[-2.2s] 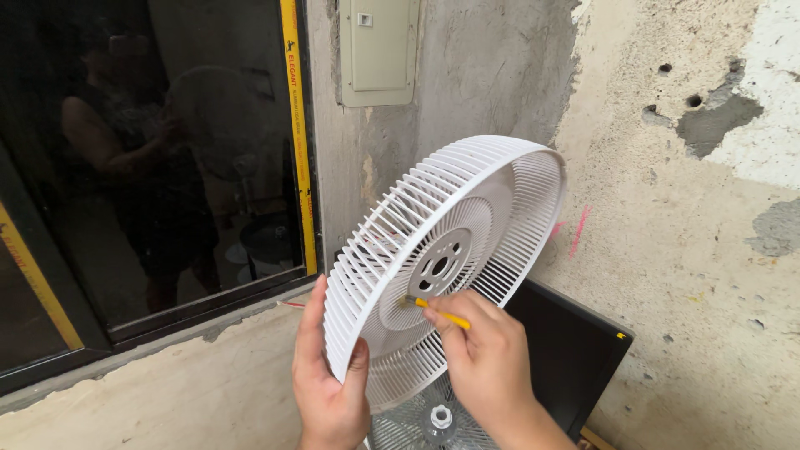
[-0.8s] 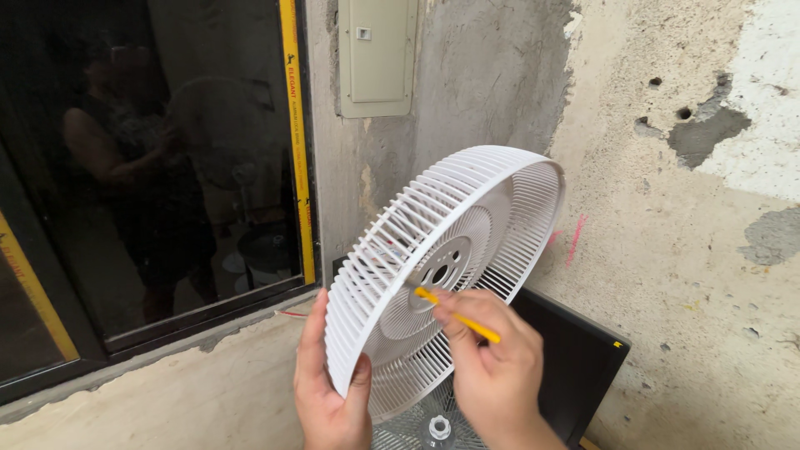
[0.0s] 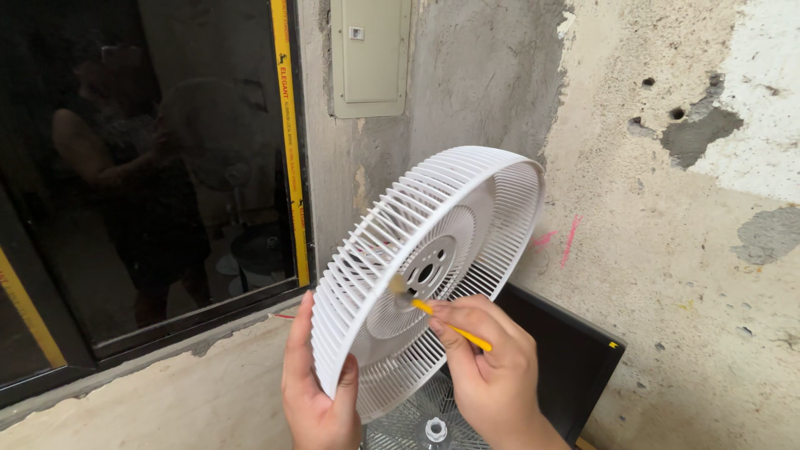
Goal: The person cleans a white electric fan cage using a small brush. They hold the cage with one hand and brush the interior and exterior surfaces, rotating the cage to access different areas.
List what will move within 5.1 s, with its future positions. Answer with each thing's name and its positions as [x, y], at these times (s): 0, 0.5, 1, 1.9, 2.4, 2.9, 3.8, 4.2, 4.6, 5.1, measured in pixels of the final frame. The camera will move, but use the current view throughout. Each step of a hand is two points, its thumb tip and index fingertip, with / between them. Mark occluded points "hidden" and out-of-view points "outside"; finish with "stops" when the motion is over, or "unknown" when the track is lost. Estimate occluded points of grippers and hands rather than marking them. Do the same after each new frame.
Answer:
white plastic fan cage: [426, 274] [425, 275] [417, 276] [427, 275] [434, 286] [435, 283] [437, 287] [432, 282] [446, 291] [448, 290]
small yellow-handled brush: [436, 315] [414, 319] [433, 312] [460, 294] [486, 279] [491, 275] [528, 243] [534, 242] [484, 280] [483, 284]
left hand: [357, 350]/[307, 297] [366, 343]/[315, 295] [356, 341]/[305, 295] [356, 354]/[304, 303] [356, 352]/[312, 299] [355, 349]/[311, 296] [302, 340]/[288, 291] [293, 341]/[286, 294] [329, 354]/[303, 299] [338, 360]/[308, 299]
right hand: [439, 321]/[438, 311] [419, 339]/[410, 326] [437, 333]/[427, 318] [473, 299]/[470, 284] [487, 293]/[487, 279] [489, 290]/[487, 273] [534, 267]/[534, 247] [535, 258]/[535, 243] [501, 293]/[496, 277] [483, 296]/[490, 279]

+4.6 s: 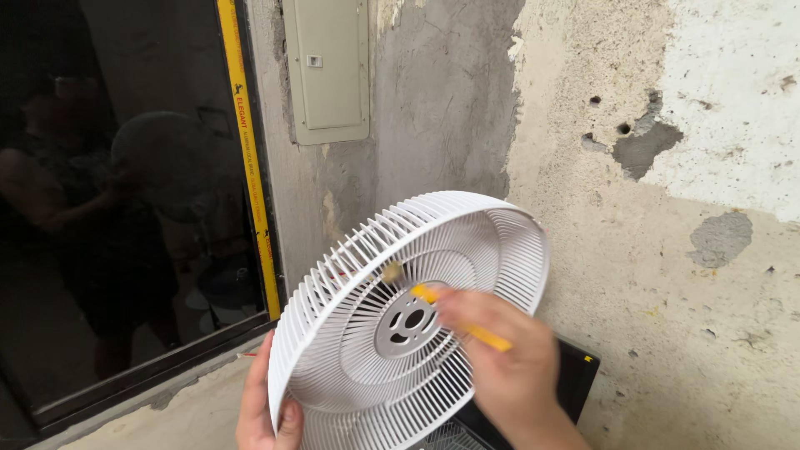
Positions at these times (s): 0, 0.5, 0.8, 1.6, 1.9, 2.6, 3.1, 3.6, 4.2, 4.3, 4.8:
white plastic fan cage: [412, 318] [414, 317] [407, 317] [395, 330] [389, 337] [394, 338] [398, 345] [400, 349] [415, 358] [416, 361] [433, 364]
small yellow-handled brush: [442, 306] [440, 312] [460, 277] [465, 275] [444, 292] [467, 268] [451, 276] [451, 279] [486, 269] [492, 277] [529, 273]
left hand: [295, 396]/[267, 338] [304, 401]/[272, 339] [311, 397]/[273, 336] [331, 395]/[284, 339] [325, 394]/[278, 340] [319, 391]/[279, 338] [319, 395]/[282, 342] [317, 395]/[285, 343] [326, 398]/[297, 344] [331, 398]/[303, 343] [312, 385]/[301, 345]
right hand: [459, 318]/[453, 303] [442, 323]/[446, 306] [468, 285]/[471, 270] [466, 284]/[465, 271] [448, 295]/[448, 286] [469, 273]/[470, 260] [455, 278]/[455, 273] [454, 282]/[452, 273] [480, 275]/[482, 262] [494, 283]/[494, 270] [530, 286]/[530, 273]

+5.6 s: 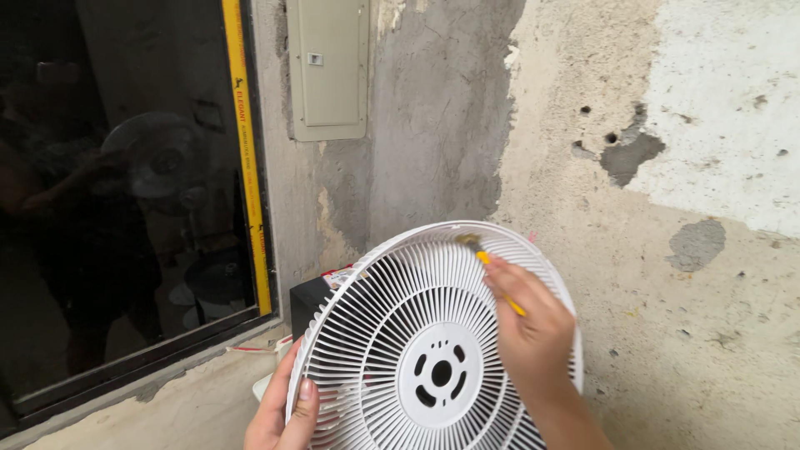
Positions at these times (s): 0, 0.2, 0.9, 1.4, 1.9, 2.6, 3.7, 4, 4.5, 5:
white plastic fan cage: [440, 369] [447, 368] [441, 368] [455, 372] [456, 374] [468, 391] [473, 401] [472, 400] [471, 384] [477, 369]
small yellow-handled brush: [491, 269] [485, 267] [466, 276] [457, 275] [480, 279] [532, 254] [414, 352] [407, 351] [414, 342] [390, 350]
left hand: [309, 379]/[305, 343] [310, 377]/[312, 342] [318, 376]/[314, 339] [326, 383]/[322, 344] [332, 381]/[325, 349] [339, 374]/[346, 347] [373, 359]/[375, 321] [373, 357]/[373, 321] [369, 360]/[361, 309] [366, 367]/[358, 295]
right hand: [493, 280]/[489, 264] [484, 282]/[483, 267] [468, 290]/[463, 274] [463, 296]/[458, 276] [488, 303]/[477, 283] [503, 261]/[499, 250] [418, 382]/[407, 347] [415, 375]/[406, 358] [441, 367]/[425, 345] [398, 371]/[393, 346]

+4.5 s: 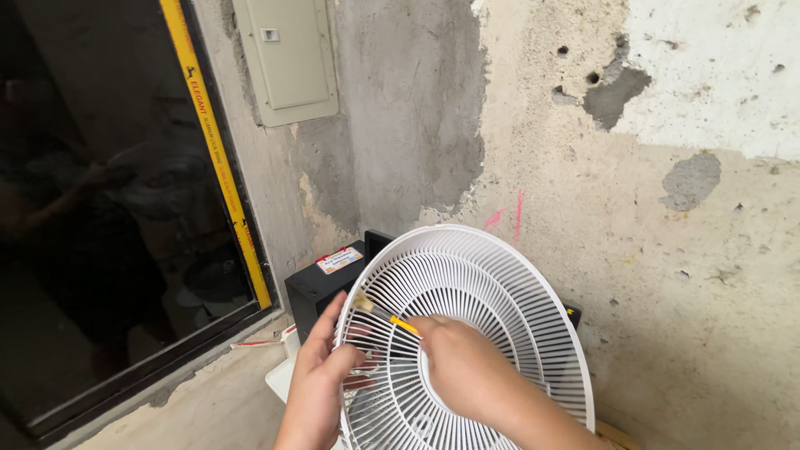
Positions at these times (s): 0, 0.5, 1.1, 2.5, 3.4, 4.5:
white plastic fan cage: [462, 359] [467, 343] [483, 353] [468, 348] [467, 336] [471, 346]
small yellow-handled brush: [400, 324] [375, 334] [377, 325] [363, 329] [365, 313] [362, 315]
left hand: [355, 347]/[345, 296] [351, 355]/[338, 283] [352, 364]/[348, 287] [349, 358]/[326, 282] [347, 348]/[329, 272] [352, 349]/[329, 272]
right hand: [430, 345]/[412, 325] [385, 355]/[378, 330] [366, 324]/[362, 332] [352, 323]/[354, 348] [356, 310]/[362, 332] [355, 306]/[351, 328]

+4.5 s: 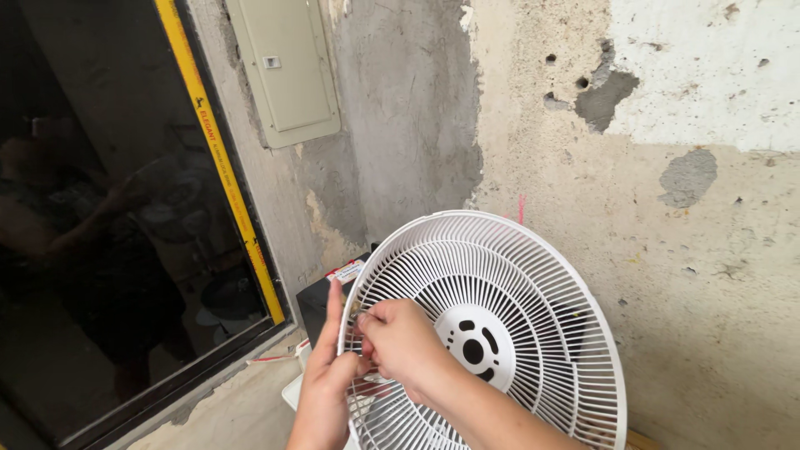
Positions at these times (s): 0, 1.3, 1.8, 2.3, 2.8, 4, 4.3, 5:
white plastic fan cage: [476, 350] [464, 361] [484, 360] [460, 360] [458, 365] [365, 334] [302, 301] [283, 273]
small yellow-handled brush: [368, 324] [391, 294] [371, 314] [378, 277] [388, 323] [479, 349] [491, 339] [457, 347]
left hand: [359, 358]/[335, 284] [354, 356]/[332, 298] [351, 364]/[344, 295] [338, 368]/[326, 298] [349, 392]/[343, 310] [377, 413]/[392, 338] [346, 381]/[368, 337] [362, 368]/[378, 350]
right hand: [360, 315]/[357, 337] [390, 305]/[381, 313] [365, 313]/[370, 333] [377, 285]/[374, 300] [387, 326]/[389, 338] [480, 356]/[470, 350] [492, 347]/[497, 340] [455, 351]/[458, 345]

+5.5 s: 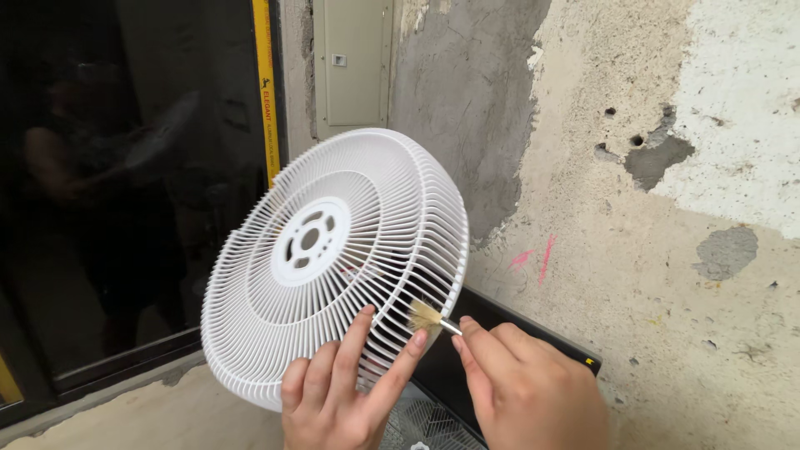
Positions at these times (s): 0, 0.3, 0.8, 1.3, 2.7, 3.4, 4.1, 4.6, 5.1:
white plastic fan cage: [331, 256] [323, 254] [343, 248] [356, 246] [351, 256] [343, 245] [368, 230] [346, 248] [367, 247]
small yellow-handled brush: [456, 330] [515, 325] [498, 334] [495, 331] [513, 343] [531, 355] [481, 329] [525, 341] [550, 319]
left hand: [375, 359]/[416, 332] [364, 354]/[409, 333] [397, 359]/[437, 331] [412, 353]/[449, 320] [388, 343]/[440, 321] [376, 343]/[418, 321] [403, 343]/[440, 321] [387, 345]/[407, 319] [400, 362]/[428, 355]
right hand: [465, 349]/[466, 320] [524, 348]/[529, 331] [549, 382]/[517, 339] [527, 370]/[502, 330] [554, 383]/[531, 350] [582, 400]/[544, 366] [523, 387]/[501, 348] [573, 387]/[540, 343] [578, 335]/[574, 318]

